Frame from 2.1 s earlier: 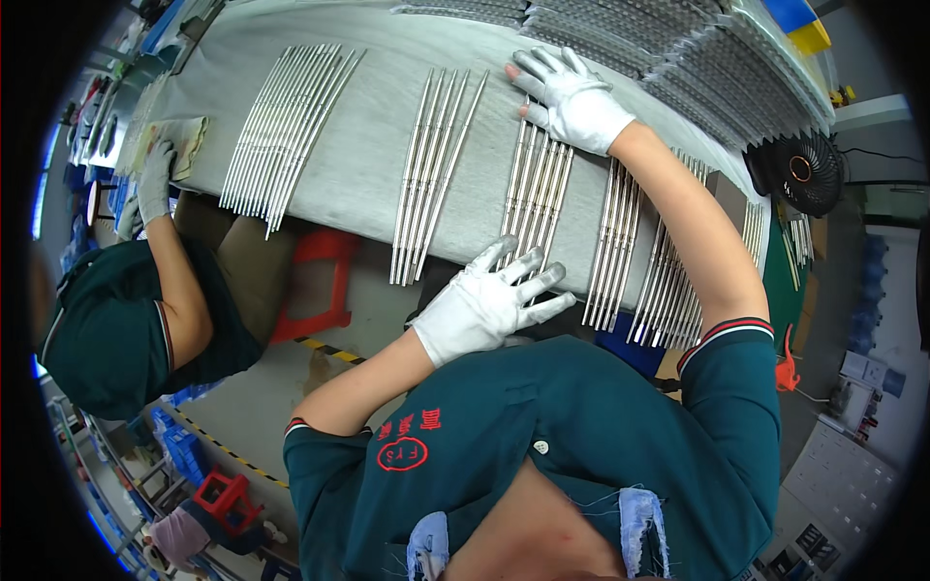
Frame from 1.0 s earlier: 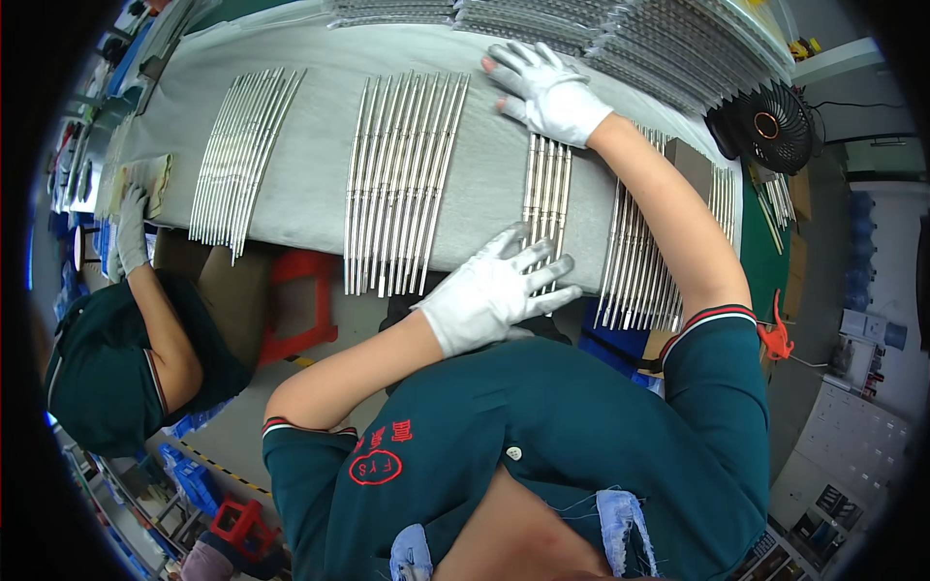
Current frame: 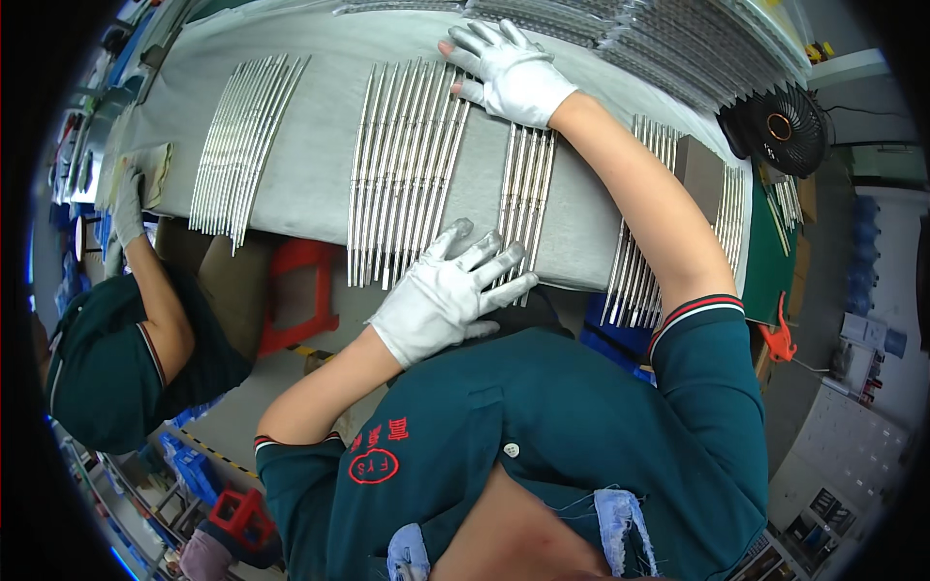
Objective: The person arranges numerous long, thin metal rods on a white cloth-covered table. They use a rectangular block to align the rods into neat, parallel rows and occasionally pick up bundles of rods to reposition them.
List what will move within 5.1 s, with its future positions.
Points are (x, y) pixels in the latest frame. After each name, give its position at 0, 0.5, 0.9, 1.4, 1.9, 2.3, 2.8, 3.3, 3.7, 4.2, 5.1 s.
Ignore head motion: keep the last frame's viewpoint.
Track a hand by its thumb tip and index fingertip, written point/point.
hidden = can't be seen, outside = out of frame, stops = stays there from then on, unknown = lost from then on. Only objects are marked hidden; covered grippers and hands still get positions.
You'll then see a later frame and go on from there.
row of long thin metal rods: (401, 171) (401, 171) (401, 171) (401, 171) (404, 176) (434, 170) (414, 176) (431, 172) (462, 170) (501, 177) (510, 166)
narrow group of metal rods: (525, 192) (546, 191) (516, 193) (547, 204) (552, 210) (552, 210) (552, 210) (552, 210) (552, 210) hidden hidden
left hand: (500, 328)/(532, 275) (526, 326)/(566, 284) (489, 327)/(519, 272) (493, 323)/(521, 259) (440, 312)/(439, 230) (482, 326)/(504, 257) (449, 312)/(463, 247) (478, 329)/(500, 258) (478, 316)/(489, 229) (485, 291)/(480, 196) (477, 264)/(472, 175)
right hand: (453, 88)/(443, 45) (484, 93)/(478, 47) (432, 88)/(426, 43) (496, 91)/(483, 48) (369, 105)/(358, 65) (429, 107)/(409, 69) (388, 105)/(372, 72) (428, 102)/(408, 65) (467, 100)/(444, 66) (535, 221)/(502, 154) (516, 280)/(484, 225)

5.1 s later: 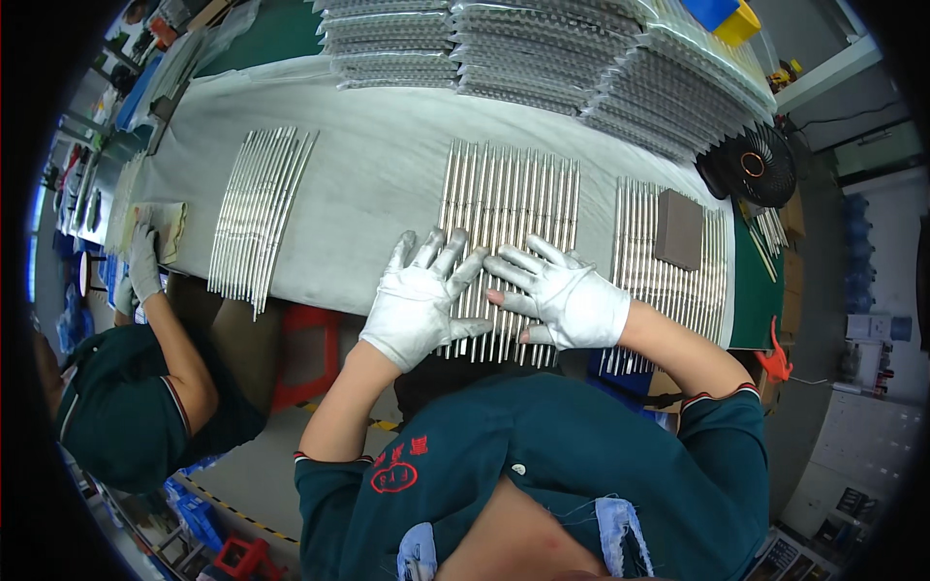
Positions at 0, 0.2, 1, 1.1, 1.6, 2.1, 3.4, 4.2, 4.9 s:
row of long thin metal rods: (509, 240) (493, 239) (502, 241) (494, 237) (505, 248) (514, 259) (623, 277) (638, 293) (628, 301)
left hand: (483, 327)/(475, 247) (457, 331)/(447, 244) (483, 349)/(465, 254) (470, 345)/(449, 252) (482, 328)/(461, 240) (477, 226)/(453, 196) (555, 302)/(550, 238) (574, 352)/(584, 302) (482, 368)/(478, 340)
right hand: (520, 340)/(488, 292) (492, 340)/(459, 292) (513, 344)/(480, 297) (500, 342)/(466, 298) (523, 317)/(497, 265) (553, 259)/(539, 209) (667, 334)/(696, 272) (574, 361)/(596, 308) (541, 417)/(532, 379)

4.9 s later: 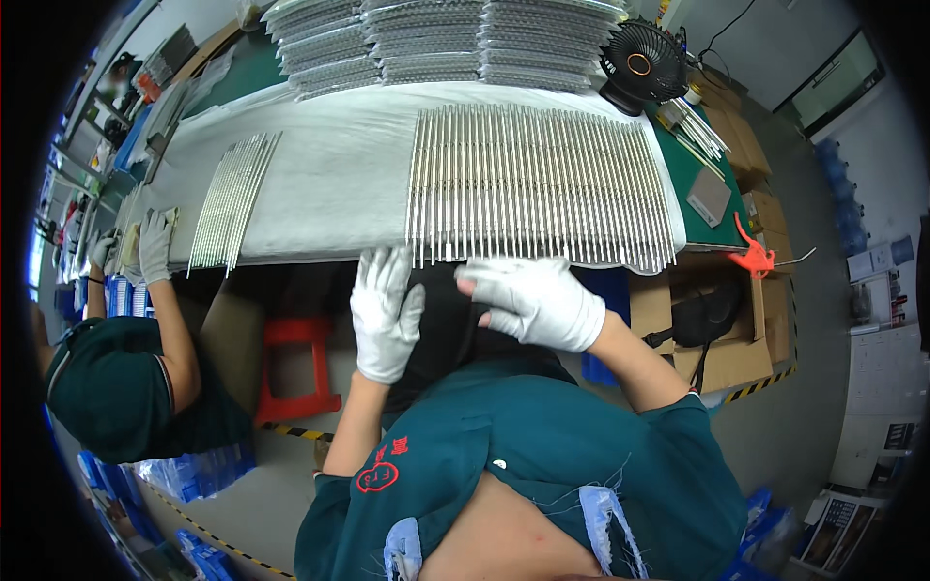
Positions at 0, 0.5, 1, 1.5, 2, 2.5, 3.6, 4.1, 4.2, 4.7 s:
row of long thin metal rods: (535, 183) (529, 175) (470, 173) (462, 174) (466, 175) (477, 182) (476, 184) (492, 178) stops
right hand: (483, 326)/(464, 283) (520, 233)/(510, 189) (523, 233)/(506, 183) (566, 224)/(553, 181) (588, 224)/(581, 184) (588, 149)/(584, 127) (571, 124)/(574, 107) (613, 286)/(615, 211) (607, 290)/(609, 213) (599, 284)/(594, 214)

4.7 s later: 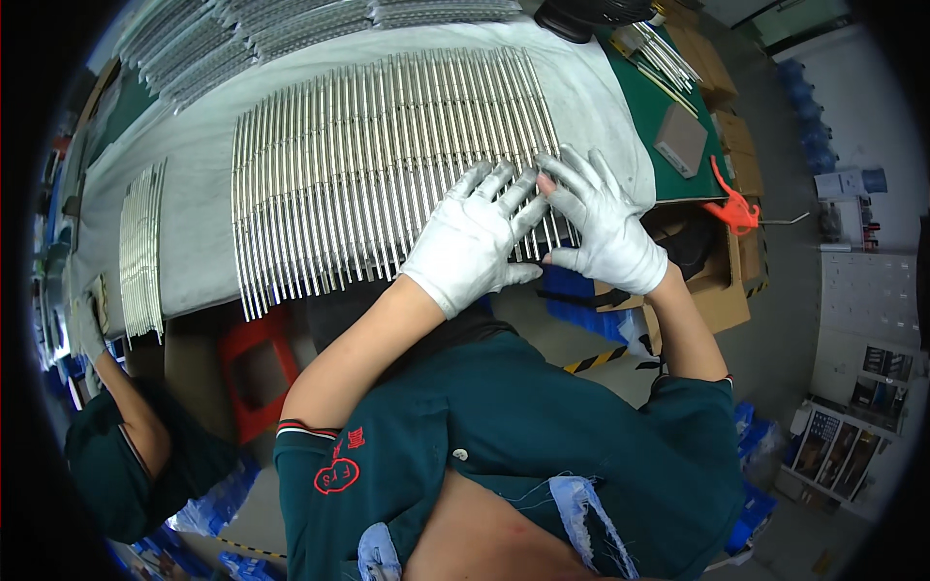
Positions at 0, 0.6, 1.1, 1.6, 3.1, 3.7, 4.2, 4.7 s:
row of long thin metal rods: (395, 168) (389, 167) (385, 167) (379, 167) (358, 172) (351, 175) (339, 177) (302, 194)
left hand: (536, 267)/(538, 188) (507, 269)/(507, 188) (482, 268)/(472, 183) (453, 271)/(441, 186) (391, 275)/(370, 204) (370, 274)/(341, 201) (324, 291)/(285, 218) (195, 202)/(212, 161)
right hand: (550, 259)/(535, 179) (520, 253)/(495, 178) (506, 248)/(481, 176) (479, 260)/(448, 183) (397, 274)/(353, 208) (379, 254)/(333, 197) (357, 284)/(309, 225) (331, 286)/(286, 232)

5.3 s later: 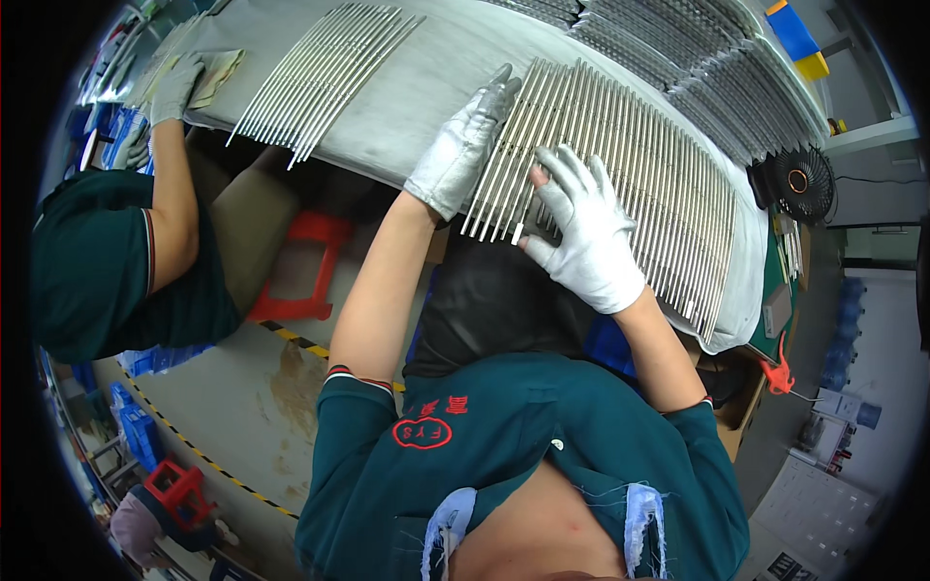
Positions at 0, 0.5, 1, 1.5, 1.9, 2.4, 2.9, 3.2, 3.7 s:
row of long thin metal rods: (607, 186) (608, 184) (610, 189) (631, 184) (676, 190) stops
small bundle of metal rods: (504, 148) (508, 150) (502, 148) (509, 144) (546, 43) (551, 4) (580, 78) (524, 131) (525, 67)
left hand: (491, 97)/(509, 71) (502, 92)/(512, 71) (478, 101)/(498, 83) (492, 206)/(497, 257) (524, 118)/(557, 166) (557, 12)/outside (579, 103)/(607, 71) (552, 273)/(598, 228) (576, 45)/(586, 17)
right hand: (522, 240)/(532, 171) (526, 214)/(532, 156) (513, 209)/(514, 158) (518, 214)/(503, 161) (522, 21)/(516, 10) (522, 27)/(497, 29) (594, 70)/(557, 85) (516, 136)/(491, 150) (474, 151)/(464, 147)

